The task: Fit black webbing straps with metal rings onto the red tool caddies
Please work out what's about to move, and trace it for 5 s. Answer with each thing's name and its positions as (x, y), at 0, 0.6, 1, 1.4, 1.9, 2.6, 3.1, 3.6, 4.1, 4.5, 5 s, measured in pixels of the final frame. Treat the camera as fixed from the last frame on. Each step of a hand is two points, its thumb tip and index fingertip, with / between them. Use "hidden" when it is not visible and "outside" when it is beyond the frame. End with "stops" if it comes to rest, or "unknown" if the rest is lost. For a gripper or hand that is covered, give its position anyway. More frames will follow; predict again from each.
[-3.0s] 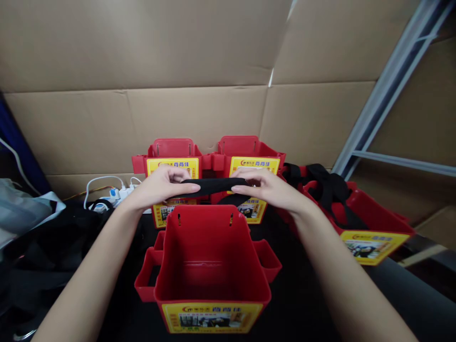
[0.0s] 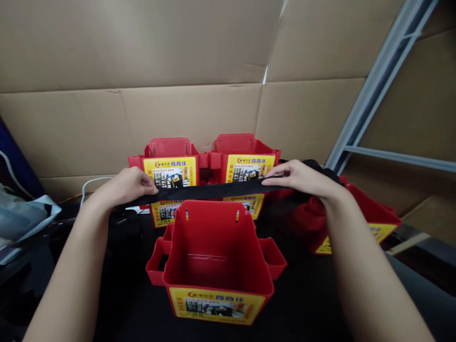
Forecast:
red tool caddy with yellow label: (217, 261) (217, 261) (217, 261) (217, 261) (210, 262) (202, 265) (202, 262) (203, 262) (204, 264) (208, 254) (208, 251)
black webbing strap: (210, 191) (210, 187) (224, 195) (223, 187) (244, 215) (230, 221) (229, 217) (231, 217) (229, 214) (223, 204) (221, 205)
left hand: (157, 190)/(154, 192) (177, 183)/(174, 187) (216, 196)/(217, 185) (188, 185)/(185, 189) (203, 212)/(207, 214) (199, 212)/(204, 215) (198, 210)/(200, 214) (198, 211)/(198, 214) (197, 212)/(201, 215) (194, 206)/(200, 207) (192, 203)/(200, 199)
right hand: (261, 182)/(259, 181) (242, 188)/(242, 187) (219, 193)/(218, 194) (259, 179)/(254, 176) (245, 208)/(237, 208) (232, 211)/(229, 217) (232, 209)/(229, 213) (234, 206)/(221, 205) (231, 218)/(219, 209) (228, 205)/(231, 203) (227, 207)/(228, 210)

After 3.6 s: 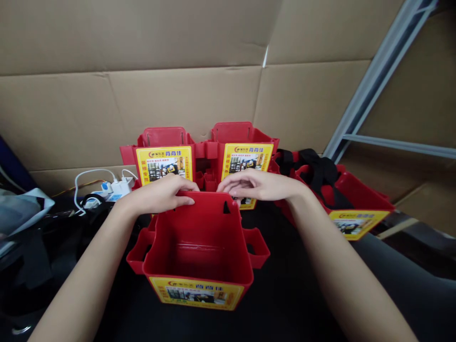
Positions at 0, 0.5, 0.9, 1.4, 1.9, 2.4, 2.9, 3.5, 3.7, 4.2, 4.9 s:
red tool caddy with yellow label: (199, 250) (199, 252) (204, 243) (204, 240) (194, 240) (206, 243) (194, 244) (209, 230) stops
black webbing strap: (227, 206) (225, 203) (220, 194) (218, 194) (201, 245) (211, 225) (213, 224) (169, 232) (176, 215) (169, 222) (221, 238)
left hand: (194, 201)/(194, 204) (193, 202)/(197, 204) (190, 196)/(196, 196) (188, 193)/(196, 189) (197, 184)/(203, 182) (196, 229)/(194, 238) (204, 187)/(201, 195) unknown
right hand: (230, 195)/(217, 194) (227, 207)/(215, 198) (224, 194)/(228, 192) (223, 196)/(224, 199) (238, 293)/(238, 289) (223, 202)/(213, 195) (214, 202)/(214, 209) (222, 203)/(221, 204) (227, 218)/(230, 222) (225, 161)/(207, 172) (215, 198)/(205, 183)

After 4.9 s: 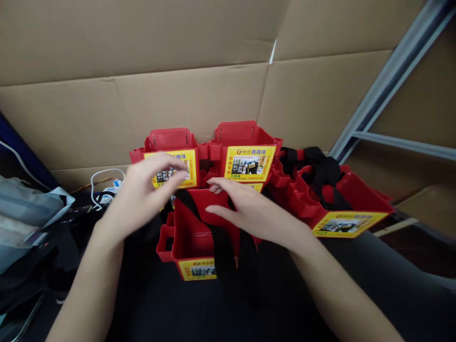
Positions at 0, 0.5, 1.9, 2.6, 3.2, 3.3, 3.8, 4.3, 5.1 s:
red tool caddy with yellow label: (205, 237) (215, 228) (210, 245) stops
black webbing strap: (219, 242) (246, 260) (192, 232) (203, 236) (197, 253) (191, 244) (202, 259) (195, 264) (215, 244)
left hand: (184, 177)/(186, 172) (227, 277)/(224, 277) (157, 225)/(152, 233) (155, 214)/(152, 219) (146, 201)/(154, 202) (166, 206)/(174, 206) (181, 201)/(183, 199) (175, 200)/(187, 193) (134, 209)/(138, 207)
right hand: (216, 205)/(207, 189) (260, 228)/(232, 224) (231, 235)/(240, 243) (247, 260)/(238, 248) unknown

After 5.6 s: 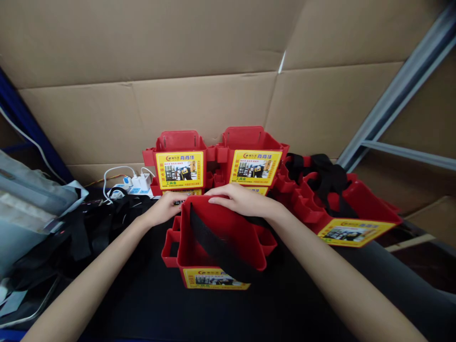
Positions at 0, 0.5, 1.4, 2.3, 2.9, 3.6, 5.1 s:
red tool caddy with yellow label: (219, 243) (218, 243) (223, 253) stops
black webbing strap: (218, 247) (221, 236) (225, 227) (208, 219) (221, 229) (212, 221) (207, 214)
left hand: (191, 204)/(197, 203) (178, 207)/(186, 197) (173, 200)/(178, 200) (177, 210)/(188, 204) (206, 234)/(209, 232) (207, 232)/(199, 223) (157, 211)/(160, 206)
right hand: (211, 198)/(201, 200) (210, 198)/(200, 199) (214, 204)/(200, 207) (217, 204)/(201, 204) (229, 217)/(223, 214) (222, 228)/(219, 220) (221, 212)/(212, 201)

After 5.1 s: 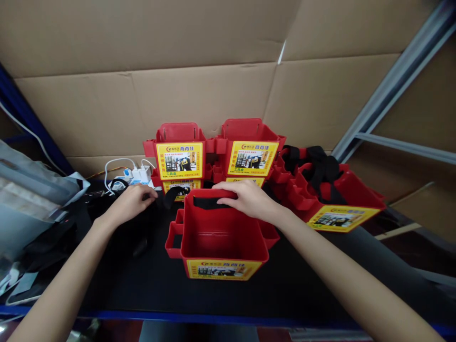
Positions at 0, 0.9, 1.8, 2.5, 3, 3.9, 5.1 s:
black webbing strap: (207, 202) (195, 185) (219, 174) (219, 175) (218, 185) (188, 206) (172, 187)
left hand: (159, 199)/(162, 196) (196, 171)/(200, 180) (196, 186)/(200, 177) (224, 183)/(223, 173) (206, 189)/(220, 179) (197, 207)/(201, 204) (177, 156)/(182, 164)
right hand: (220, 199)/(212, 189) (198, 179)/(185, 158) (243, 163)/(242, 162) (227, 173)/(225, 172) (230, 170)/(231, 174) (227, 197)/(222, 198) (223, 195)/(217, 197)

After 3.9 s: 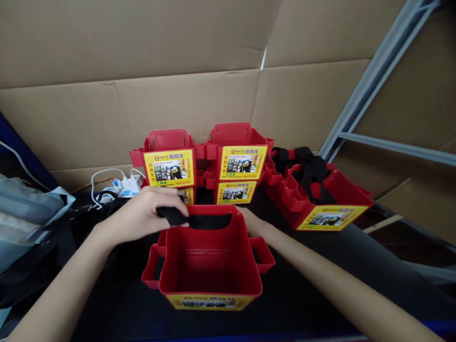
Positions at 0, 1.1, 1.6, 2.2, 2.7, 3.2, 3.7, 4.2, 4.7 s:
black webbing strap: (178, 217) (161, 197) (203, 192) (200, 158) (190, 165) (200, 166) (204, 195) (218, 183) (213, 193)
left hand: (187, 219)/(191, 215) (165, 165)/(171, 172) (205, 178)/(194, 192) (191, 143)/(173, 148) (199, 147)/(179, 148) (186, 137)/(179, 146) (186, 191)/(184, 186) (221, 195)/(219, 189) (205, 181)/(206, 183)
right hand: (219, 204)/(214, 204) (215, 202)/(209, 204) (221, 190)/(222, 192) (235, 194)/(225, 182) (221, 203)/(218, 198) (230, 194)/(225, 188) (231, 195)/(229, 199) (225, 189)/(223, 194) (226, 211)/(232, 210)

